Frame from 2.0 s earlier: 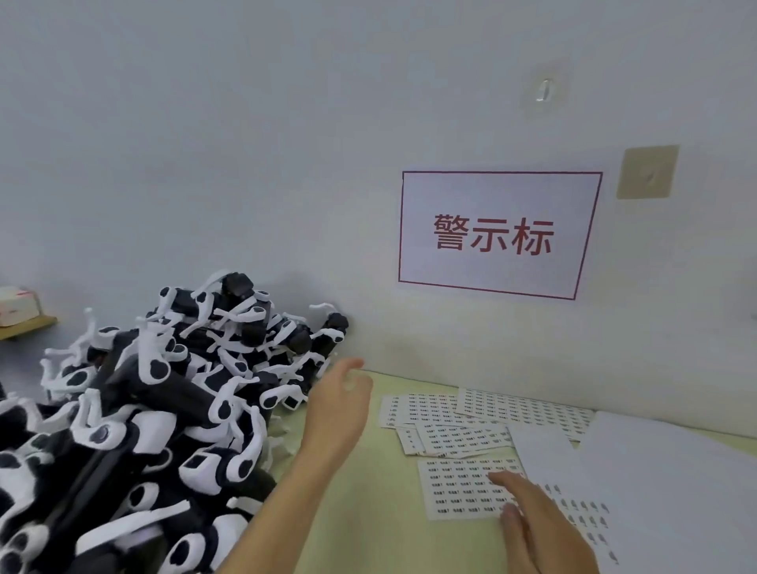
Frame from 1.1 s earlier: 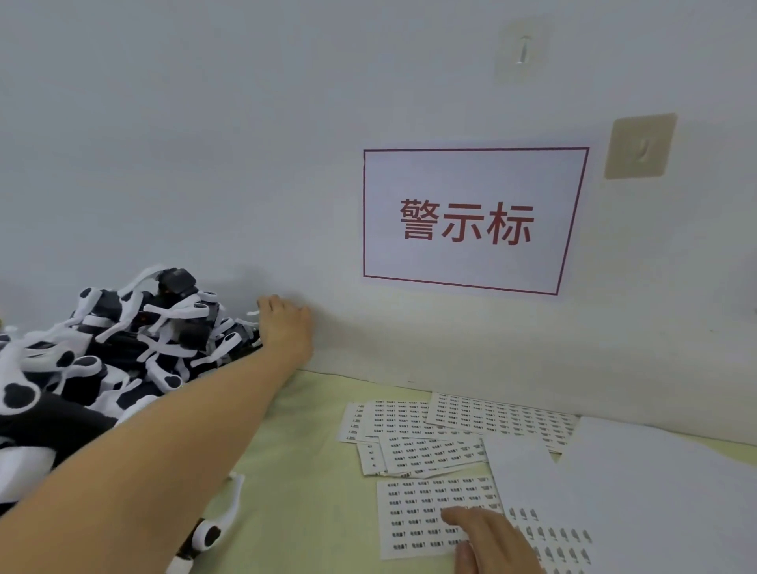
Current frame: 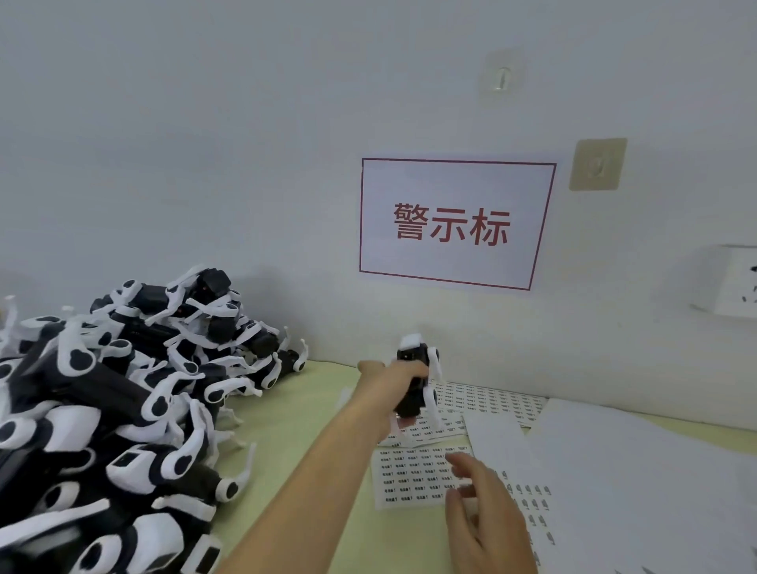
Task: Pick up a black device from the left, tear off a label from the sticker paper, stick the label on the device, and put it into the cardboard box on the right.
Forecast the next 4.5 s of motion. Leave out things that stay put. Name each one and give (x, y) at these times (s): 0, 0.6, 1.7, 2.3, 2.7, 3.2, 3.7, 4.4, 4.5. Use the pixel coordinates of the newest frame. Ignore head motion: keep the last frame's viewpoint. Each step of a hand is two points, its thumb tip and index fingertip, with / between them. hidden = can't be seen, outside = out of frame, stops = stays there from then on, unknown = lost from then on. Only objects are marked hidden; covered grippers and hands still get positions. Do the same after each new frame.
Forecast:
black and white robot dog device: (413, 379) (464, 463) (422, 419) (387, 448) (369, 439) stops
partly used white sticker sheet: (511, 476) (511, 476) (511, 476) (511, 476) (511, 476) (511, 476) (504, 487) (502, 554) (501, 557)
left hand: (427, 371)/(396, 368) (420, 433)/(434, 424) (391, 409)/(379, 400) (374, 415)/(386, 394) (436, 424)/(430, 412) (516, 516)/(533, 524) (532, 542)/(527, 498) outside outside
right hand: (443, 493)/(436, 460) (422, 486)/(471, 433) (492, 468)/(490, 442) (482, 475)/(480, 460) (466, 483)/(471, 501) (529, 497)/(531, 489) (571, 502)/(569, 498) outside outside

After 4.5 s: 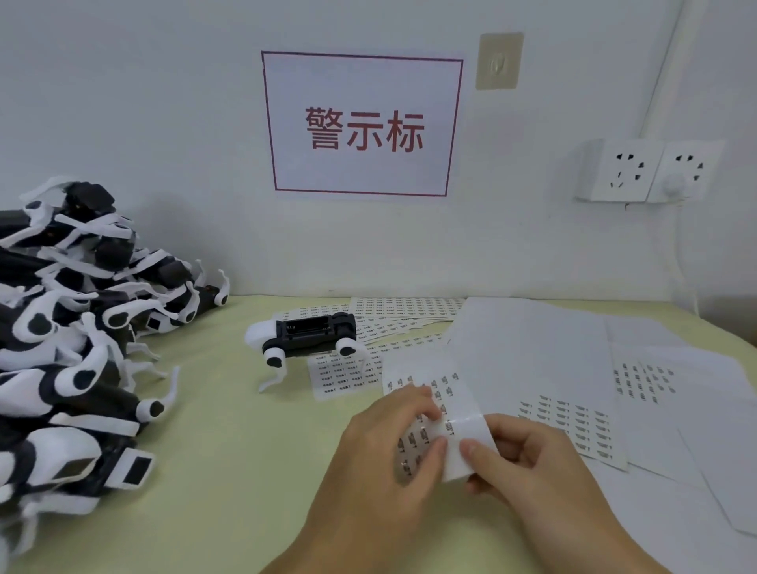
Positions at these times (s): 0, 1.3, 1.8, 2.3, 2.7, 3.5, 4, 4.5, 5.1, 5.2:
partly used white sticker sheet: (433, 408) (433, 407) (439, 404) (436, 403) (447, 404) (450, 403) (449, 403) (447, 403) (441, 414) (446, 411)
left hand: (448, 442)/(448, 412) (442, 439)/(447, 439) (431, 444)/(442, 442) (442, 442)/(444, 447) (447, 440)/(449, 438) (443, 440)/(439, 449) (441, 437)/(440, 446) (442, 438)/(440, 445) (395, 406)/(408, 422) (389, 402)/(403, 416)
right hand: (454, 440)/(438, 419) (458, 433)/(445, 451) (449, 445)/(437, 448) (446, 448)/(436, 451) (453, 440)/(437, 441) (447, 453)/(453, 464) (448, 456)/(437, 462) (445, 452)/(432, 451) (465, 445)/(470, 405) (479, 432)/(493, 387)

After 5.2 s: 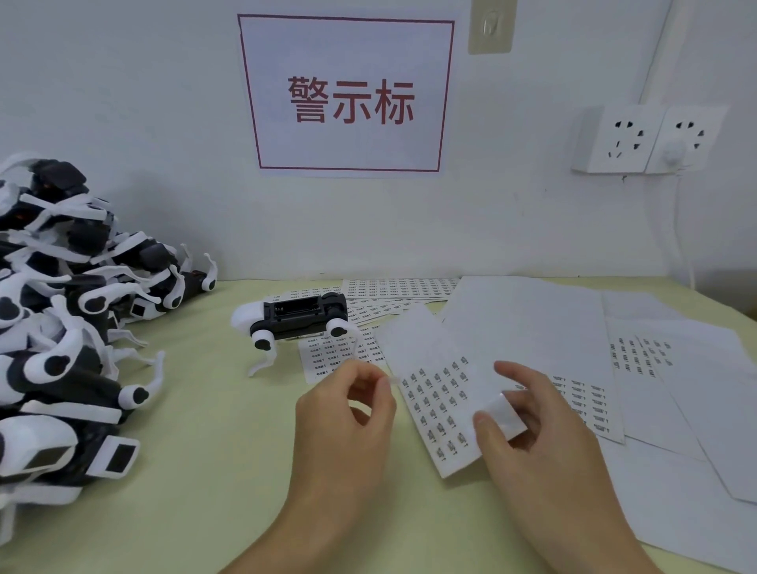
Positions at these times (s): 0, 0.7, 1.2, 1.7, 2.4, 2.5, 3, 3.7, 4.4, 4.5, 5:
black and white robot dog device: (296, 315) (296, 315) (296, 315) (296, 315) (296, 315) (296, 315) (296, 317) (358, 371) (361, 386) stops
small white printed label: (389, 379) (419, 396) (437, 406) (443, 412) (469, 403) (472, 397) (461, 409) (457, 417) (436, 399) (427, 388) (372, 344)
left hand: (381, 381)/(396, 394) (420, 403)/(425, 405) (433, 407)/(445, 414) (439, 412)/(442, 425) (423, 405)/(437, 377) (400, 387)/(404, 345) (297, 322)/(296, 292) (409, 368)/(352, 303) (393, 372)/(371, 309) (386, 369)/(370, 310) (387, 370)/(371, 318)
right hand: (474, 408)/(488, 362) (434, 484)/(398, 401) (447, 433)/(430, 420) (443, 433)/(435, 424) (463, 413)/(467, 430) (468, 407)/(472, 422) (458, 420)/(459, 434) (451, 430)/(456, 441) (436, 414)/(432, 419) (429, 401)/(424, 405) (365, 331)/(377, 342)

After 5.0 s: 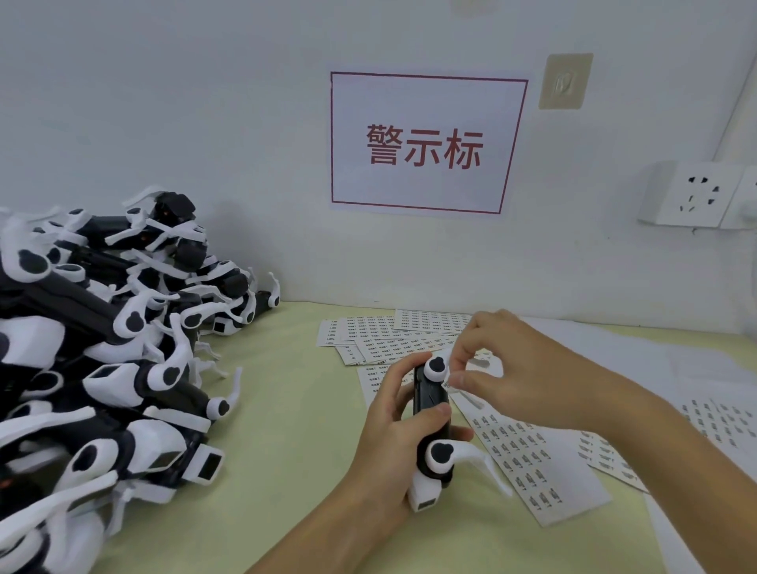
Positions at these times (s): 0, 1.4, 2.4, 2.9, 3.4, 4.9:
small white printed label: (447, 383) (447, 403) (446, 403) (447, 403) (450, 404) hidden
left hand: (457, 410)/(442, 356) (452, 419)/(451, 356) (455, 413)/(455, 358) (455, 415)/(457, 359) (456, 417)/(458, 360) (439, 403)/(441, 366)
right hand: (441, 371)/(453, 383) (439, 381)/(443, 395) (437, 378)/(446, 389) (434, 377)/(444, 378) (435, 392)/(470, 379) (440, 380)/(446, 379)

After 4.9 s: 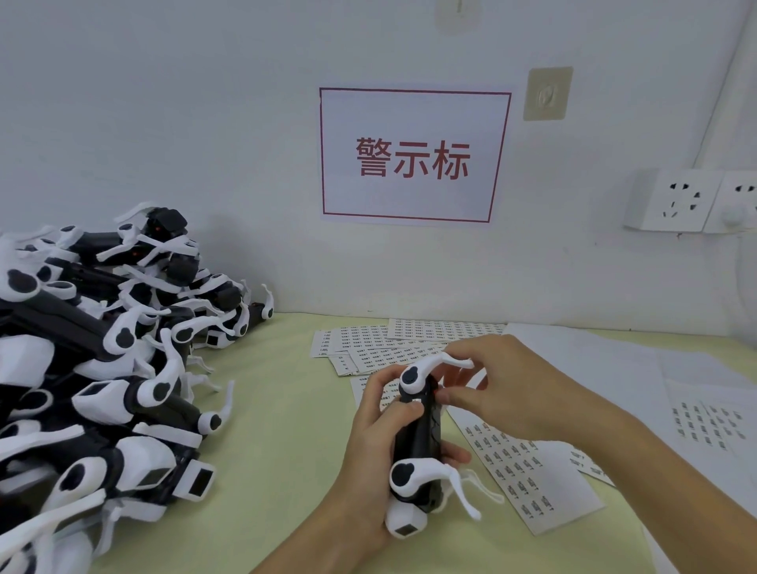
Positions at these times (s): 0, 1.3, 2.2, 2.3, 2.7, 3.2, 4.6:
black and white robot dog device: (418, 440) (427, 438) (424, 440) (427, 440) (429, 442) (435, 435) (426, 381)
small white printed label: hidden hidden (435, 408) (437, 408) (439, 410) (447, 404) (449, 386)
left hand: (428, 413)/(430, 376) (464, 420)/(446, 385) (429, 405)/(436, 382) (436, 413)/(443, 382) (436, 419)/(438, 390) (448, 420)/(452, 383) (369, 367)/(385, 366)
right hand: (430, 389)/(436, 389) (423, 357)/(411, 369) (423, 357)/(410, 373) (423, 357)/(410, 369) (422, 357)/(411, 371) (431, 351)/(414, 364) (471, 362)/(461, 339)

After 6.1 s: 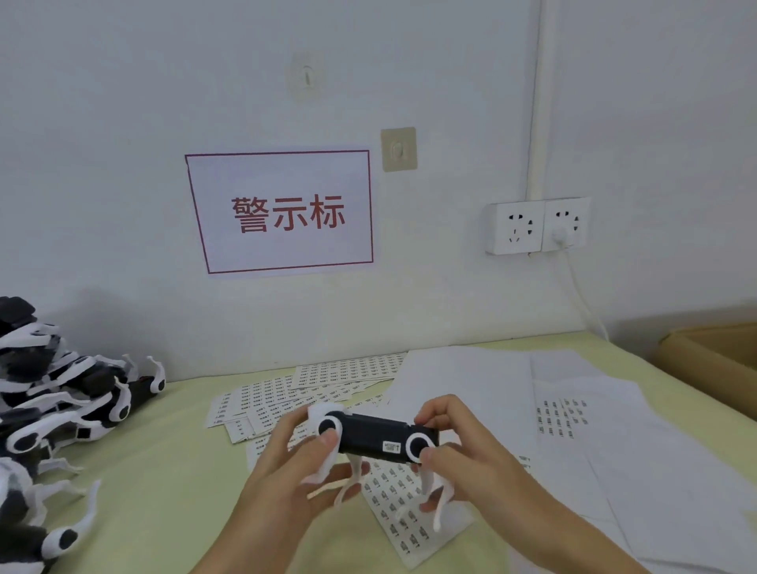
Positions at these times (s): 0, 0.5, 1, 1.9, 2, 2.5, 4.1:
black and white robot dog device: (376, 436) (637, 391) outside outside outside hidden hidden
small white printed label: (392, 447) (665, 389) hidden hidden hidden hidden hidden
left hand: (337, 440)/(336, 408) (532, 391)/(541, 386) (690, 413)/(686, 378) (725, 437)/(703, 422) (696, 416)/(710, 432) (536, 397)/(578, 388) (60, 328)/(14, 306)
right hand: (422, 453)/(411, 425) (681, 388)/(628, 407) outside outside outside (660, 337)/(634, 334) unknown

